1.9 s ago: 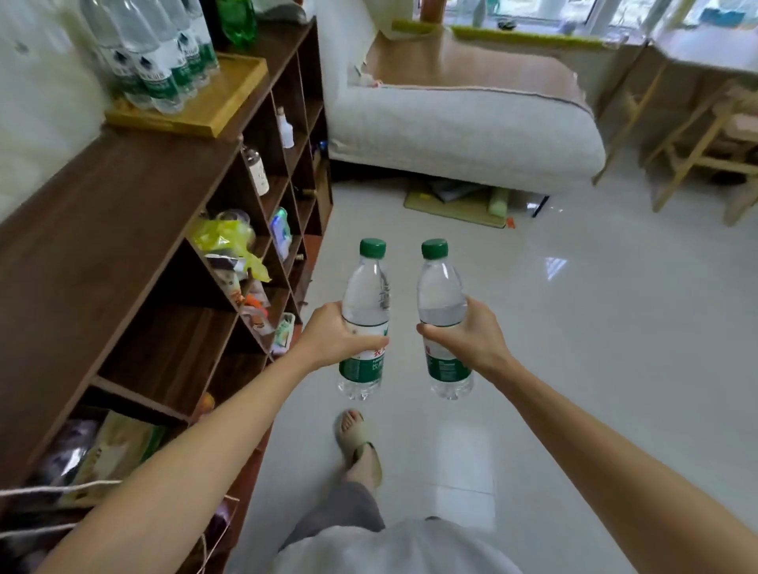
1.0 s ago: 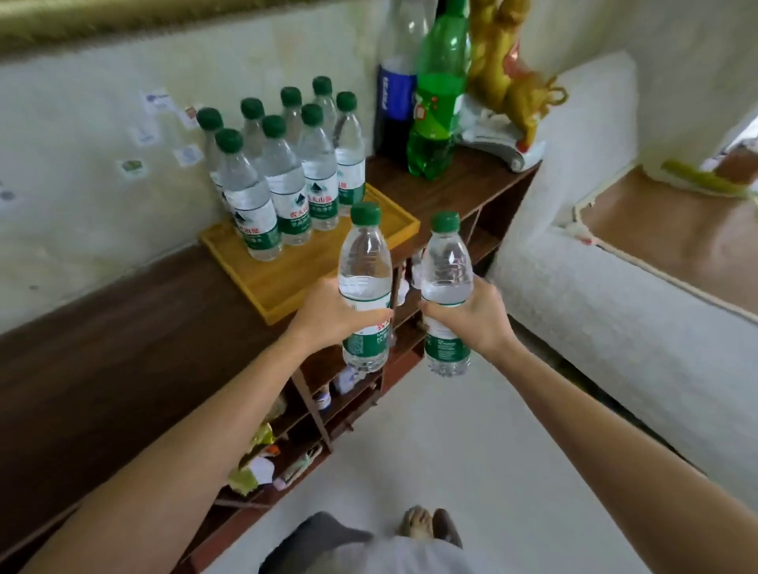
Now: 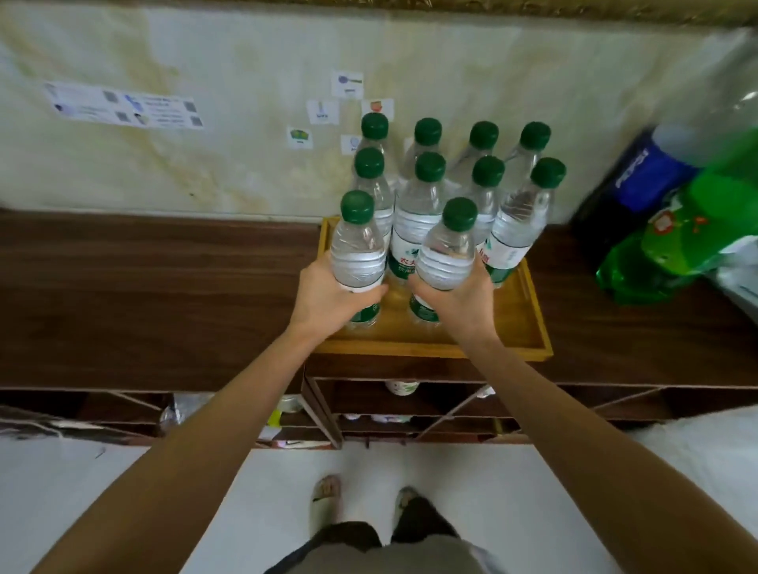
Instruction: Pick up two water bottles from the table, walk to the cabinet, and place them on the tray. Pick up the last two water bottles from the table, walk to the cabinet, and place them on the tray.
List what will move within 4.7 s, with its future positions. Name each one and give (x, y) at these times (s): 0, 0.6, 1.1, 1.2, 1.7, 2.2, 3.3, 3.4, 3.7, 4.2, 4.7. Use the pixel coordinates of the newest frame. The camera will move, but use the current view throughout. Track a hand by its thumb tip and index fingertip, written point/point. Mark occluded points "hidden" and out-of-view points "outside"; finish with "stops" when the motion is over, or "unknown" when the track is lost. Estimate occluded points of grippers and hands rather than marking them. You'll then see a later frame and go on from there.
clear water bottle with green cap: (443, 263) (442, 263) (432, 270) (425, 267) (421, 258) (421, 258) hidden hidden hidden hidden hidden
left hand: (386, 289)/(370, 264) (378, 313)/(346, 270) (379, 307)/(349, 269) (378, 309)/(352, 267) (372, 313)/(350, 268) (362, 311)/(343, 268) outside outside unknown
right hand: (405, 278)/(436, 250) (409, 319)/(445, 269) (412, 328)/(437, 284) (407, 328)/(428, 284) (403, 315)/(429, 281) (420, 318)/(438, 296) outside outside outside outside outside

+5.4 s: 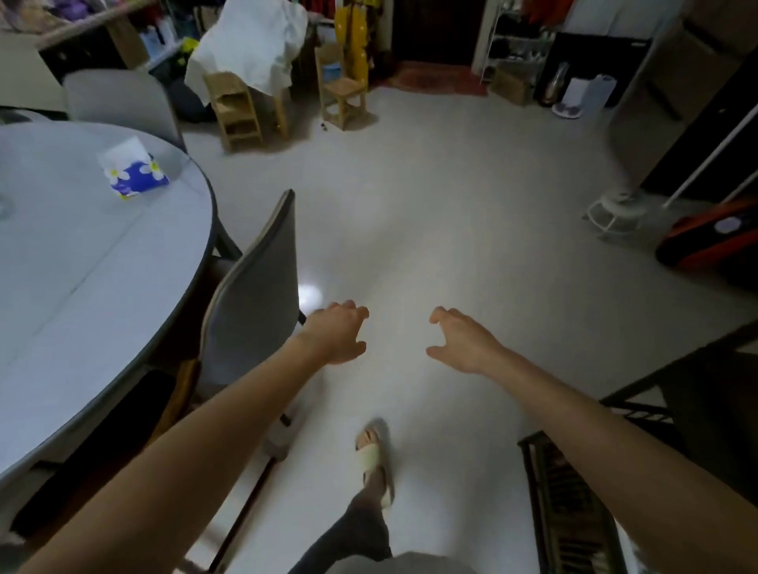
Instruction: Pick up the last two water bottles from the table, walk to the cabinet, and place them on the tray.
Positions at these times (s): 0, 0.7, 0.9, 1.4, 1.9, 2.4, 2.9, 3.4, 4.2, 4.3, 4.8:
left hand: (364, 340)/(365, 309) (362, 147)/(360, 140) (331, 112)/(326, 106) (256, 67)/(247, 60) (154, 52)/(141, 52) (87, 83)/(65, 86) (19, 137)/outside (15, 184)/outside outside outside outside
right hand: (426, 347)/(432, 319) (396, 139)/(398, 130) (360, 103)/(359, 98) (280, 67)/(273, 59) (178, 47)/(164, 42) (77, 65)/(53, 61) outside outside outside outside outside

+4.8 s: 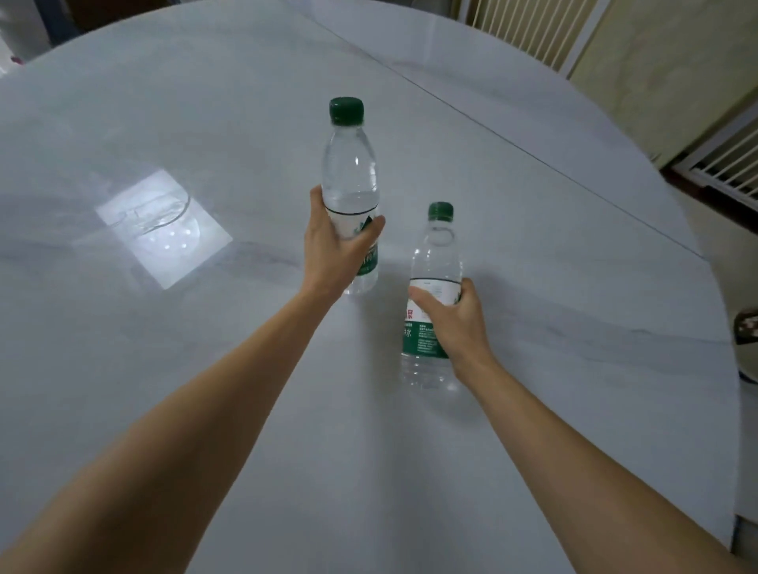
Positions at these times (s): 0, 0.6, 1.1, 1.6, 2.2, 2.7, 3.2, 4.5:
clear water bottle with green cap: (434, 298) (447, 413) outside outside hidden hidden hidden outside
clear water bottle with green cap: (352, 199) (332, 373) outside outside hidden hidden hidden outside
left hand: (381, 221)/(345, 199) (358, 383)/(334, 353) outside outside unknown
right hand: (410, 291)/(434, 281) (414, 398)/(439, 383) outside outside unknown

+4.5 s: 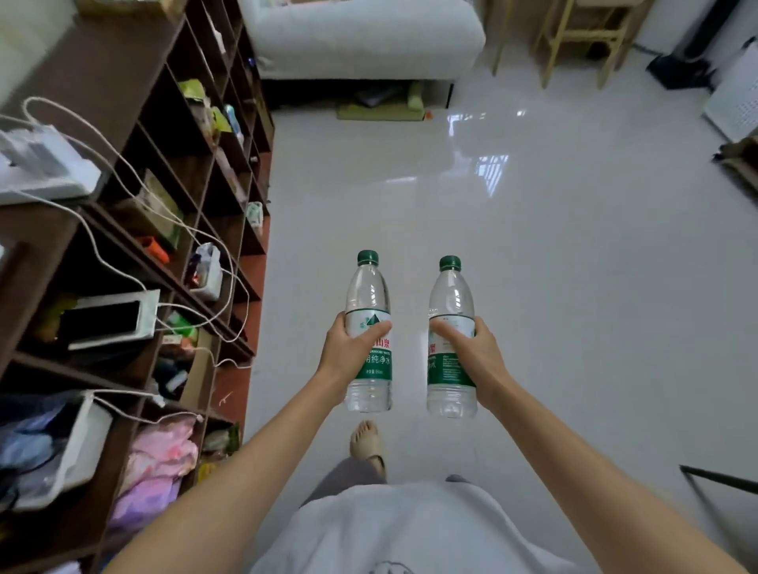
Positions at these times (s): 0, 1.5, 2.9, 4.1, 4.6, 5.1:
clear water bottle with green cap: (451, 337) outside outside outside outside outside
clear water bottle with green cap: (368, 331) outside outside stops
left hand: (388, 325)/(371, 317) outside outside outside outside outside
right hand: (431, 324)/(446, 320) outside outside outside outside outside

